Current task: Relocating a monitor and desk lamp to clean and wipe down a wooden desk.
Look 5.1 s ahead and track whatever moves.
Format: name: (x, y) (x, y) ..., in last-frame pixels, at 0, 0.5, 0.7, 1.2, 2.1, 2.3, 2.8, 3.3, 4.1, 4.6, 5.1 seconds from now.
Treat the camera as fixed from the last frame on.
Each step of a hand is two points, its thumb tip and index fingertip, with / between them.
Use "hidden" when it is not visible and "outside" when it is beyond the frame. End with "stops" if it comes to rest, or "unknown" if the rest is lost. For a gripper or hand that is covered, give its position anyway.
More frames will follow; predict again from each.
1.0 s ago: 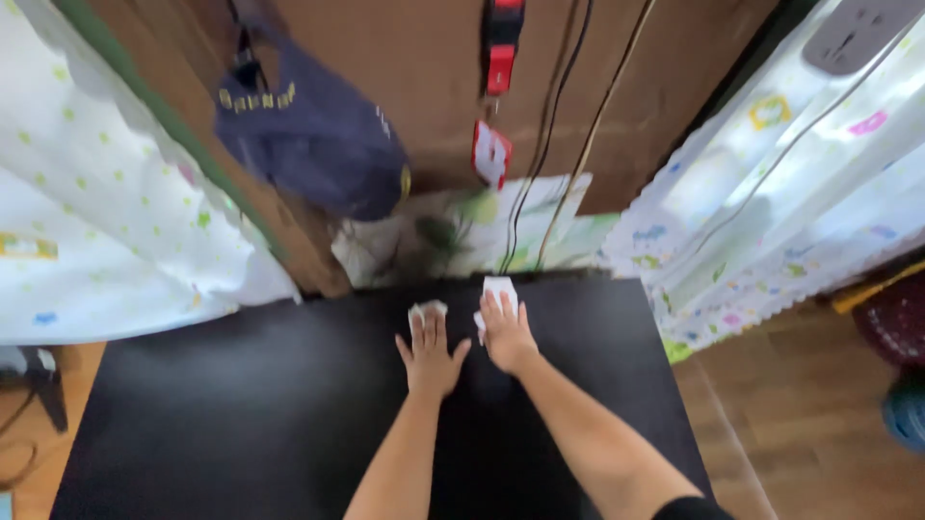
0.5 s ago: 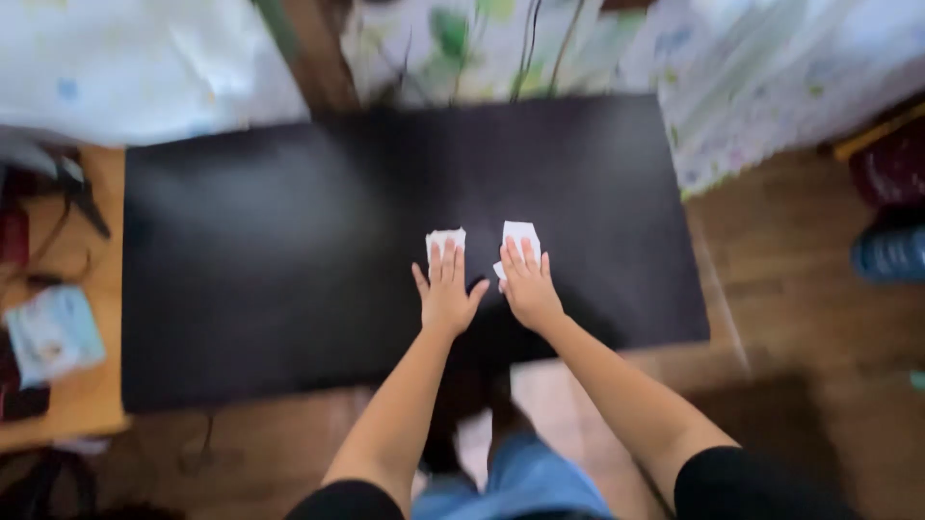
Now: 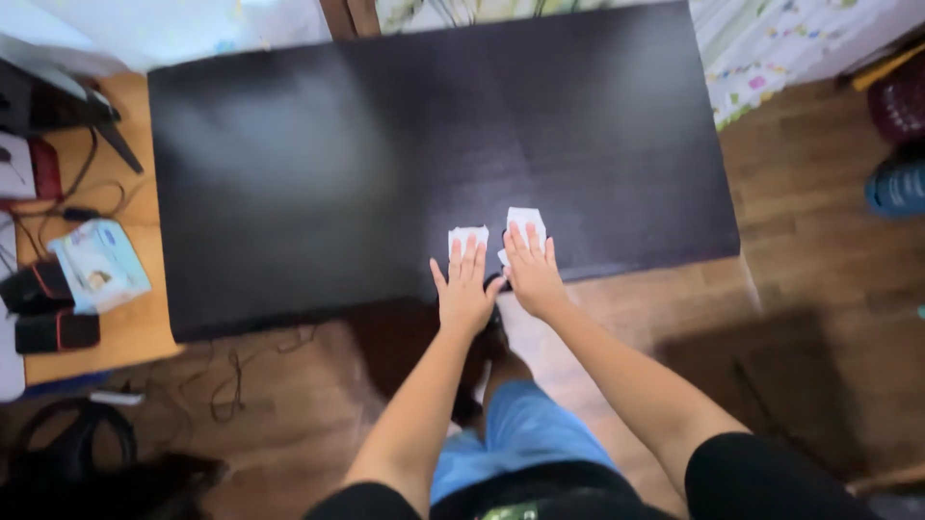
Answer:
white wet wipe: (467, 241) (428, 130) (423, 106) (416, 132) (386, 195) (370, 129) (355, 83) (338, 270) (304, 157) (286, 80) (261, 255)
white wet wipe: (525, 228) (489, 105) (482, 87) (483, 141) (435, 197) (417, 123) (391, 83) (369, 270) (335, 156) (317, 68) (294, 249)
left hand: (502, 282)/(479, 246) (465, 161)/(440, 126) (459, 137)/(434, 102) (451, 181)/(425, 146) (416, 238)/(393, 207) (399, 174)/(377, 143) (382, 129)/(367, 102) (362, 318)/(350, 285) (327, 201)/(315, 171) (307, 109)/(293, 79) (290, 302)/(273, 268)
right hand: (507, 268)/(508, 231) (474, 145)/(473, 106) (465, 128)/(466, 90) (463, 183)/(467, 145) (423, 236)/(420, 202) (406, 163)/(403, 129) (385, 128)/(378, 93) (364, 316)/(354, 282) (332, 199)/(322, 167) (309, 107)/(298, 73) (298, 297)/(282, 262)

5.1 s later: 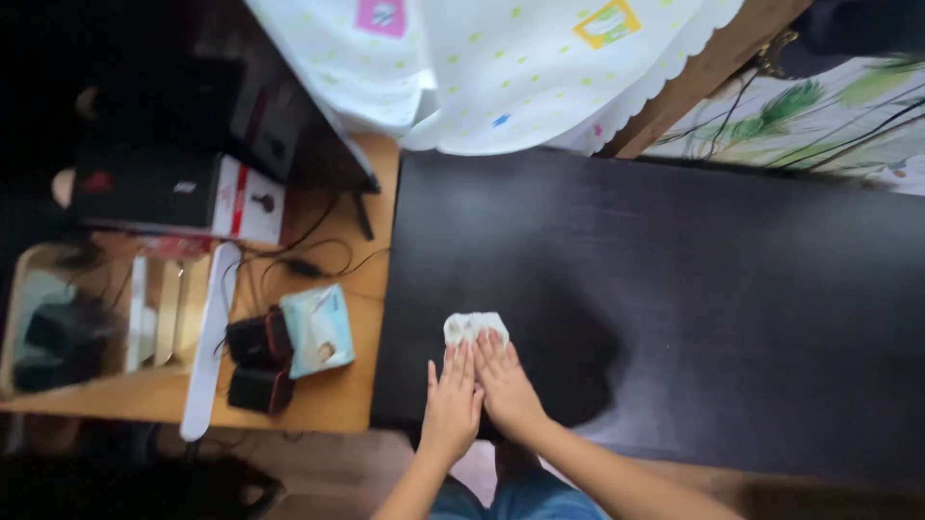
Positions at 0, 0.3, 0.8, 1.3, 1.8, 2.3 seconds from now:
white wet wipe: (460, 329) (445, 366) (385, 361) (337, 395) (328, 397) (338, 381)
white wet wipe: (490, 329) (477, 358) hidden hidden hidden hidden
left hand: (480, 391)/(470, 347) (457, 412)/(443, 372) (387, 342)/(407, 341) (331, 377)/(334, 359) (321, 379)/(323, 357) (338, 359)/(315, 334)
right hand: (482, 382)/(477, 342) (472, 402)/(462, 371) (383, 404)/(370, 393) (330, 330)/(330, 320) (336, 318)/(338, 315) (335, 326)/(335, 316)

